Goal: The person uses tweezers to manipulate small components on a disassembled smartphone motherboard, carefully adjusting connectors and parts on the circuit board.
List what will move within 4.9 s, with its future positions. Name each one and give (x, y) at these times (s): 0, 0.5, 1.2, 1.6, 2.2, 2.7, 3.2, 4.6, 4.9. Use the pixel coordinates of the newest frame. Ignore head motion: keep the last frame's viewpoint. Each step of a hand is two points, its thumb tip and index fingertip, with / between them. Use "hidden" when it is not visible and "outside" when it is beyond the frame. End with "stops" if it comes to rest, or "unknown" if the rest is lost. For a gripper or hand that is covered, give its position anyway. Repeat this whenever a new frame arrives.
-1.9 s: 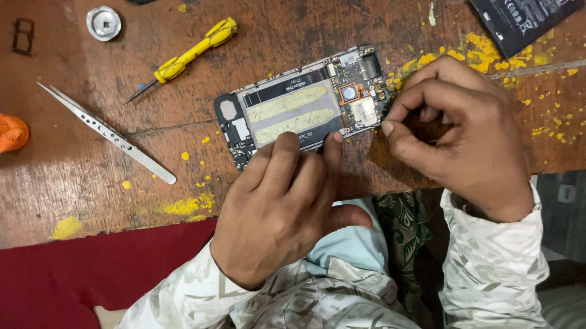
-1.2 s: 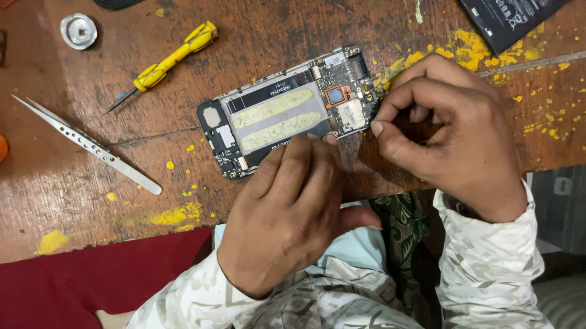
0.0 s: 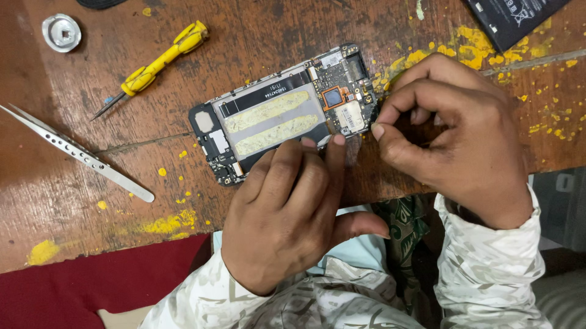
opened smartphone with exposed circuit board: (280, 115) (281, 115) (282, 115) (283, 116) (292, 112) (295, 112) (282, 117) stops
left hand: (383, 223)/(334, 140) (382, 217)/(334, 135) (382, 204)/(349, 131) (385, 201)/(345, 136) (383, 207)/(346, 137) (385, 207)/(340, 158) (380, 203)/(343, 133) (378, 196)/(344, 136) (375, 197)/(343, 135)
right hand: (383, 129)/(391, 118) (379, 126)/(390, 115) (382, 124)/(383, 107) (380, 128)/(376, 105) (387, 112)/(387, 96) (392, 114)/(385, 100) (383, 117)/(380, 104) (375, 123)/(388, 104) (397, 136)/(368, 85)

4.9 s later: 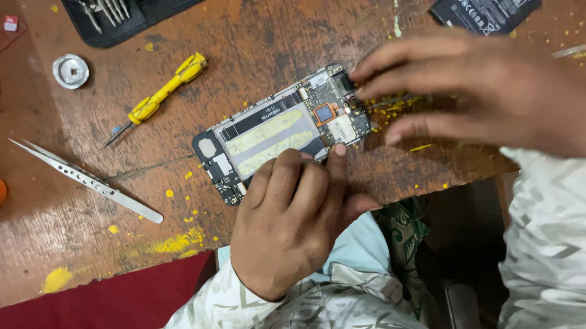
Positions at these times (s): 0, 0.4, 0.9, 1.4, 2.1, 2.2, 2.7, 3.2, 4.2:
left hand: (372, 202)/(337, 147) (360, 203)/(332, 163) (343, 208)/(326, 170) (338, 215)/(326, 174) (342, 210)/(329, 170) stops
right hand: (387, 144)/(356, 100) (358, 173)/(346, 136) (368, 182)/(367, 147) (365, 184)/(367, 163) (360, 178)/(369, 162) (361, 179)/(370, 160) (365, 177)/(376, 161) (360, 176)/(373, 160) (365, 172)/(368, 149)

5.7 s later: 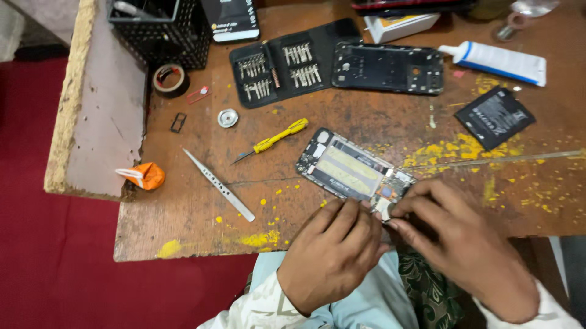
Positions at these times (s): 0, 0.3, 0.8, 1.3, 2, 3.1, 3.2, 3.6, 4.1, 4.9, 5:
left hand: (384, 251)/(375, 215) (383, 257)/(373, 214) (379, 258)/(376, 219) (371, 260)/(382, 224) (374, 258)/(383, 227) (375, 263)/(389, 232) (376, 262)/(389, 232) (376, 260)/(389, 232) (377, 261)/(391, 232) stops
right hand: (397, 227)/(401, 212) (395, 235)/(401, 214) (394, 236)/(396, 215) (398, 242)/(408, 227) (404, 236)/(413, 228) (406, 236)/(414, 229) (405, 236)/(413, 229) (405, 235)/(412, 230) (405, 236)/(413, 230) (406, 243)/(410, 231) (405, 244)/(410, 234)

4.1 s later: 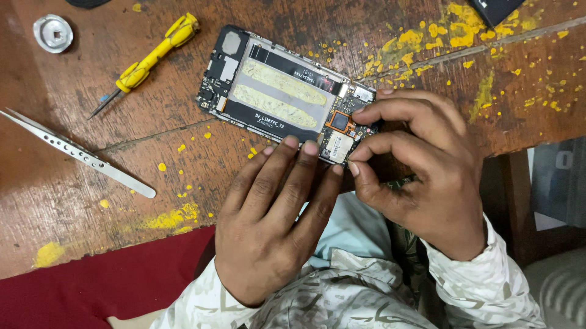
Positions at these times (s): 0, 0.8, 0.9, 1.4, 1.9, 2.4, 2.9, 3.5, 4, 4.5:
left hand: (321, 201)/(336, 164) (323, 208)/(336, 166) (322, 206)/(335, 165) (320, 208)/(335, 164) (318, 197)/(330, 160) (322, 205)/(335, 163) (320, 205)/(333, 161) (323, 202)/(331, 160) (323, 194)/(323, 157) (326, 200)/(324, 154)
right hand: (355, 163)/(364, 156) (357, 171)/(362, 156) (357, 171)/(362, 159) (359, 173)/(361, 159) (371, 171)/(364, 152) (368, 168)/(366, 147) (360, 154)/(364, 137) (353, 181)/(373, 155) (349, 183)/(360, 156) (353, 178)/(362, 155)

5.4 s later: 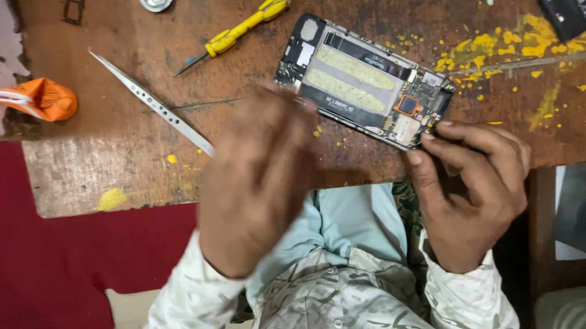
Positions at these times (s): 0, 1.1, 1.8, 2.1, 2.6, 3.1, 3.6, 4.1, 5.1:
opened smartphone with exposed circuit board: (364, 82) (354, 89) (349, 90) (346, 85) stops
left hand: (311, 135)/(314, 94) (273, 169)/(299, 138) (268, 169)/(296, 141) (297, 170)/(328, 124) (332, 176)/(349, 132) (351, 155)/(359, 128) (351, 162)/(359, 133) (350, 159)/(355, 135) (359, 158)/(370, 128)
right hand: (408, 149)/(428, 146) (437, 116)/(442, 102) (438, 114)/(440, 97) (432, 110)/(437, 97) (431, 110)/(435, 97) (428, 110)/(434, 99) (431, 113)/(435, 98) stops

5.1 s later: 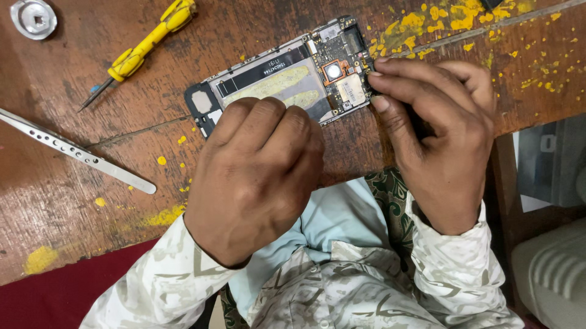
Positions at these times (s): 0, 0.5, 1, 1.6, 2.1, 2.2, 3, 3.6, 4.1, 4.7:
opened smartphone with exposed circuit board: (281, 83) (282, 82) (294, 79) (300, 76) stops
left hand: (309, 162)/(313, 130) (306, 158)/(308, 130) (334, 159)/(326, 117) (336, 179)/(341, 140) (338, 177)/(345, 137) (339, 174)/(344, 136) (338, 174)/(347, 134) (336, 176)/(344, 139) (345, 164)/(341, 138) (198, 174)/(209, 143)
right hand: (379, 101)/(377, 85) (373, 99)/(378, 84) (363, 163)/(374, 132) (358, 155)/(367, 120) (358, 150)/(364, 119) (358, 150)/(364, 119) (358, 151)/(365, 121) (356, 156)/(363, 121) (357, 154)/(363, 122) (356, 163)/(365, 128)

